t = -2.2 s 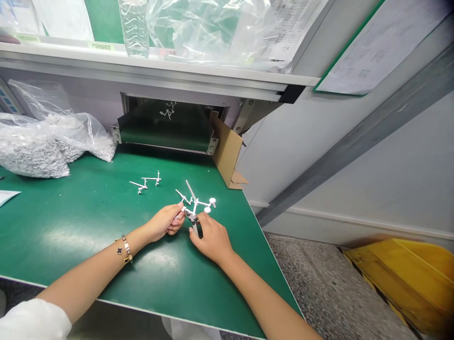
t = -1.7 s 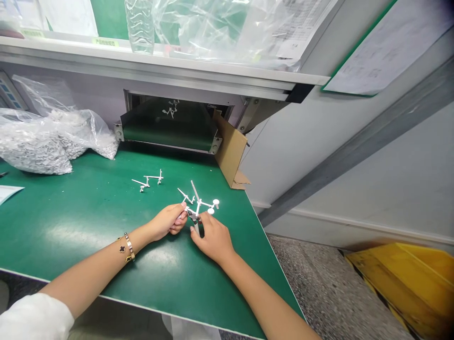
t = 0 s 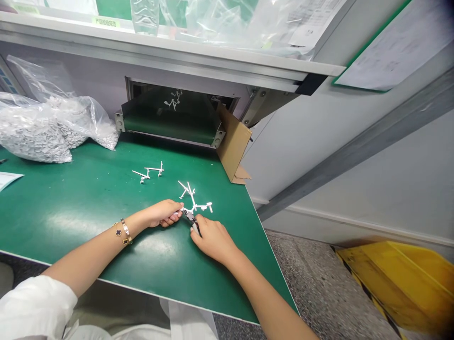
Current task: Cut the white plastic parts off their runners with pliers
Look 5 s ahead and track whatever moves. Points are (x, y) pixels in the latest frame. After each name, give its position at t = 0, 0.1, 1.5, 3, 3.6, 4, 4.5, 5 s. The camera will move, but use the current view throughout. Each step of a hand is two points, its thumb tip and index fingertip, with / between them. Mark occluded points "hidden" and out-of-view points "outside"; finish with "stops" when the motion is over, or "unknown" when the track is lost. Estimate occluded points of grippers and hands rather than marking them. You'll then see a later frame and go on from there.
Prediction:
cutting pliers: (195, 224) (194, 225) (196, 223) (211, 221) (206, 218) (199, 224) stops
white plastic runner: (194, 204) (196, 208) (199, 208) (194, 217) (185, 208) (188, 213) (190, 216) (188, 218)
left hand: (189, 204)/(179, 215) (188, 204)/(178, 215) (190, 205)/(180, 214) (192, 199)/(184, 210) (188, 193)/(179, 204) (189, 196)/(181, 207) (191, 196)/(185, 209) (190, 196)/(186, 209)
right hand: (195, 228)/(196, 228) (195, 229)/(196, 228) (195, 229)/(197, 226) (205, 224)/(205, 224) (199, 218)/(203, 218) (191, 224)/(192, 222) stops

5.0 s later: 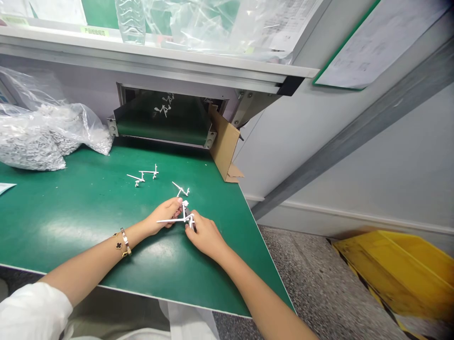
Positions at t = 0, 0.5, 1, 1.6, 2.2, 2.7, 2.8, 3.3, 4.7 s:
cutting pliers: (194, 226) (189, 219) (200, 207) (194, 230) (202, 221) (190, 224) (190, 224) (197, 208) (192, 214)
white plastic runner: (182, 219) (182, 223) (177, 232) (177, 232) (184, 201) (182, 195) (183, 196) (175, 186) (178, 190)
white plastic runner: (181, 189) (181, 189) (181, 189) (181, 189) (181, 189) (181, 189) (181, 189) (165, 174) (180, 186)
handful of small white plastic parts: hidden hidden (169, 208) (167, 204) (151, 187) hidden hidden hidden hidden
left hand: (184, 197)/(181, 210) (181, 201)/(177, 210) (176, 201)/(178, 204) (172, 195)/(174, 198) (153, 176)/(154, 177) (187, 199)/(182, 211) (187, 200)/(181, 209) (173, 186)/(170, 193) (179, 198)/(180, 202)
right hand: (190, 225)/(189, 225) (190, 225)/(191, 223) (196, 213)/(195, 213) (189, 234)/(177, 221) (195, 220)/(189, 198) (186, 227)/(182, 198) (185, 228)/(181, 199) (197, 209)/(190, 205) (189, 218)/(189, 219)

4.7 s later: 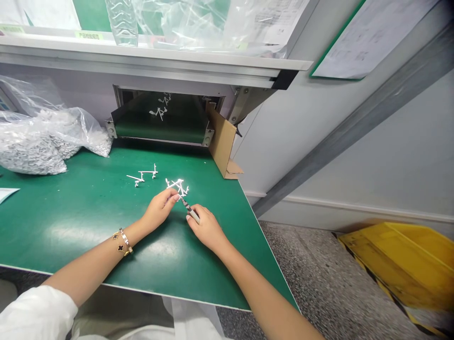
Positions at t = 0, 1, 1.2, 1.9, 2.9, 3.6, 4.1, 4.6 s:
white plastic runner: (177, 189) (177, 189) (177, 189) (178, 191) (183, 197) stops
left hand: (178, 196)/(179, 201) (177, 195)/(178, 201) (177, 196)/(178, 201) (180, 200)/(180, 205) (182, 205)/(180, 208) (153, 182)/(153, 186) (147, 177)/(149, 184) (145, 178)/(147, 183)
right hand: (189, 216)/(189, 217) (189, 212)/(189, 217) (190, 212)/(189, 217) (189, 217)/(190, 219) (200, 213)/(201, 215) (188, 223)/(184, 214) unknown

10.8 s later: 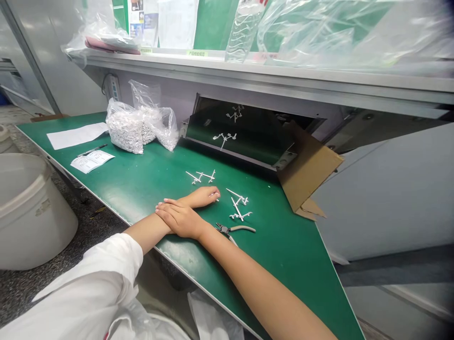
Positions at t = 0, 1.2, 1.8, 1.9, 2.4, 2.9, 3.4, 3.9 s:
white plastic runner: (238, 212) (238, 212) (234, 206) (230, 201) (215, 188) (208, 187) (220, 184) (200, 184)
white plastic runner: (194, 178) (194, 178) (194, 178) (194, 178) (194, 178) (201, 185) (199, 184) hidden
left hand: (219, 195)/(219, 197) (218, 194)/(219, 197) (224, 203)/(221, 206) (225, 204)/(221, 207) (222, 207)/(218, 209) (223, 207)/(219, 210) (220, 194)/(221, 195) (157, 193)/(157, 193)
right hand: (164, 220)/(155, 214) (207, 221)/(193, 212) (232, 211)/(226, 188) (228, 206)/(222, 184) (214, 194)/(203, 175) (215, 188)/(201, 185) (224, 186)/(227, 177) (197, 185)/(207, 174)

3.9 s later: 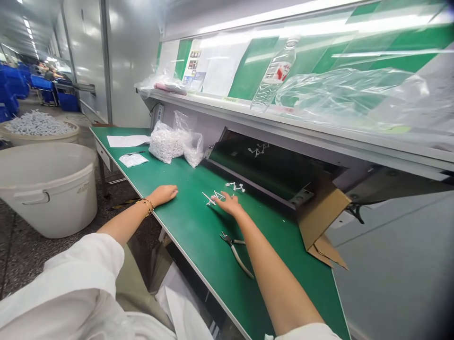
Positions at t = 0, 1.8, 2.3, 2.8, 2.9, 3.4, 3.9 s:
white plastic runner: (215, 198) hidden (114, 146) (65, 145) (57, 154) hidden hidden
handful of small white plastic parts: hidden (124, 183) (77, 192) (14, 247) (19, 248) (71, 187) (159, 169)
left hand: (178, 193)/(177, 195) (125, 178)/(124, 182) (76, 186)/(77, 192) (13, 231)/(18, 250) (16, 234)/(23, 251) (76, 179)/(74, 193) (166, 166)/(166, 167)

